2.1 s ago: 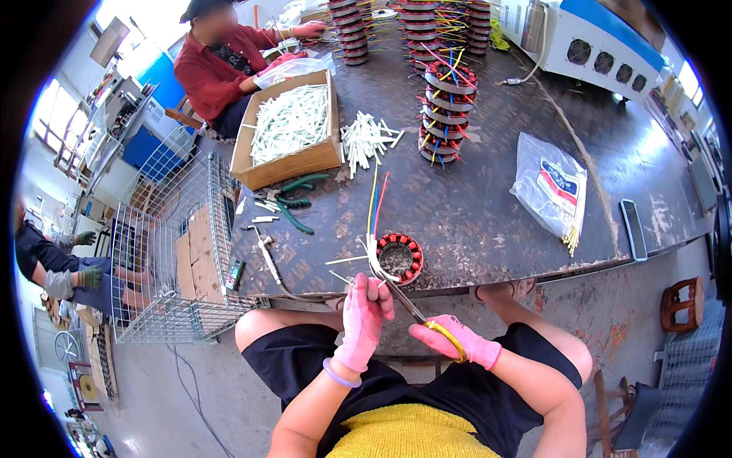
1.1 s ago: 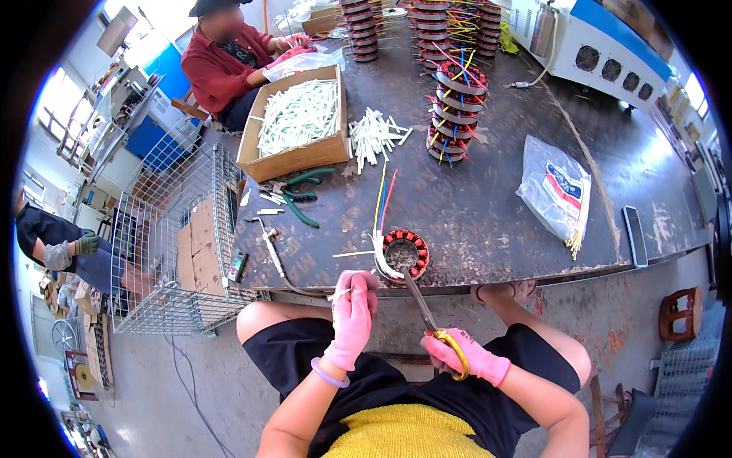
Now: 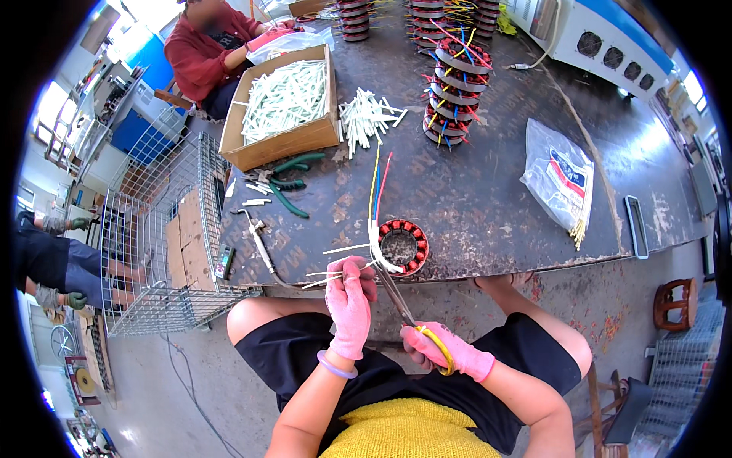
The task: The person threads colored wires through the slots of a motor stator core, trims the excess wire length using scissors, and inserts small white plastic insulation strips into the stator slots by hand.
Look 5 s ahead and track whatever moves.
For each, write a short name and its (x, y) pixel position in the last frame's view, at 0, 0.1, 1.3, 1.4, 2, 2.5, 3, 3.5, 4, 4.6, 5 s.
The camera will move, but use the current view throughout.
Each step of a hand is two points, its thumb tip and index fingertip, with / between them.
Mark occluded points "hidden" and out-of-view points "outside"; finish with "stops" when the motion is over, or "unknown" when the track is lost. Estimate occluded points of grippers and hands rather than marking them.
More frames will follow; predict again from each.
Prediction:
scissors with yellow and red handles: (412, 324) (412, 325) (401, 314) (399, 319) (387, 309) (388, 303) (383, 300) (381, 296) (382, 294) (526, 288) (607, 225)
bunch of thin white cable tie ends: (328, 277) (328, 276) (313, 256) (312, 256) (327, 253) (328, 250) (323, 243) (324, 252) (324, 252) (304, 283) (281, 260)
left hand: (349, 264)/(358, 263) (348, 263)/(357, 263) (332, 251)/(347, 253) (328, 251)/(342, 248) (344, 241)/(356, 254) (344, 241)/(357, 257) (340, 235)/(352, 256) (340, 241)/(351, 259) (340, 240)/(351, 258) (331, 268)/(350, 269) (303, 276)/(312, 269)
right hand: (404, 330)/(410, 349) (405, 326)/(409, 348) (386, 320)/(403, 344) (387, 325)/(402, 348) (376, 316)/(383, 346) (377, 309)/(384, 339) (376, 301)/(381, 337) (378, 299)/(370, 335) (378, 291)/(379, 330) (516, 300)/(525, 298) (612, 228)/(620, 222)

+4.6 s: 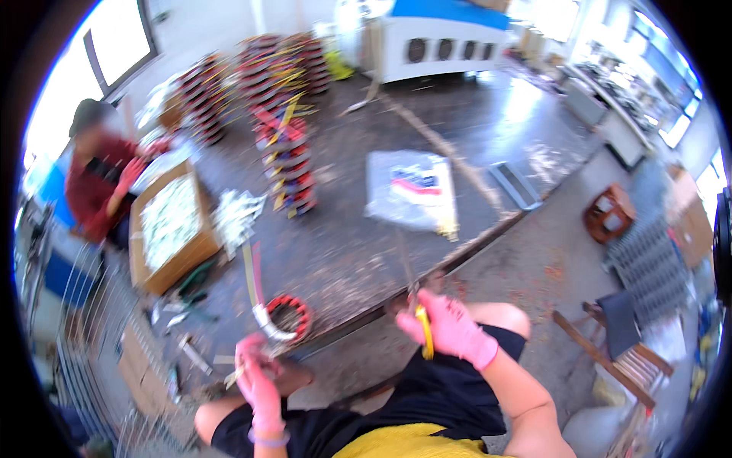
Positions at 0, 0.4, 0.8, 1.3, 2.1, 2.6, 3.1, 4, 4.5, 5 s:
scissors with yellow and red handles: (416, 300) (488, 203) (484, 201) (484, 201) (484, 201) (477, 206) (535, 170) (524, 163) stops
stator core with white-sleeved colored wires: (287, 318) (287, 318) (287, 318) (222, 336) hidden hidden hidden hidden hidden hidden
bunch of thin white cable tie ends: (232, 369) (209, 357) (125, 339) hidden hidden hidden hidden hidden hidden hidden
left hand: (247, 350)/(263, 346) (229, 363)/(234, 356) (139, 344)/(138, 347) (183, 374)/(186, 350) (85, 367)/(83, 358) (166, 316)/(160, 303) (293, 310)/(274, 288) (301, 303)/(288, 288) (311, 298)/(296, 284) (267, 286)/(246, 267)
right hand: (406, 314)/(418, 308) (493, 203)/(500, 193) (350, 267)/(347, 247) (217, 332)/(221, 315) (408, 233)/(411, 231) (482, 219)/(490, 216) (535, 176)/(541, 175) (631, 329)/(623, 315) (616, 442)/outside unknown

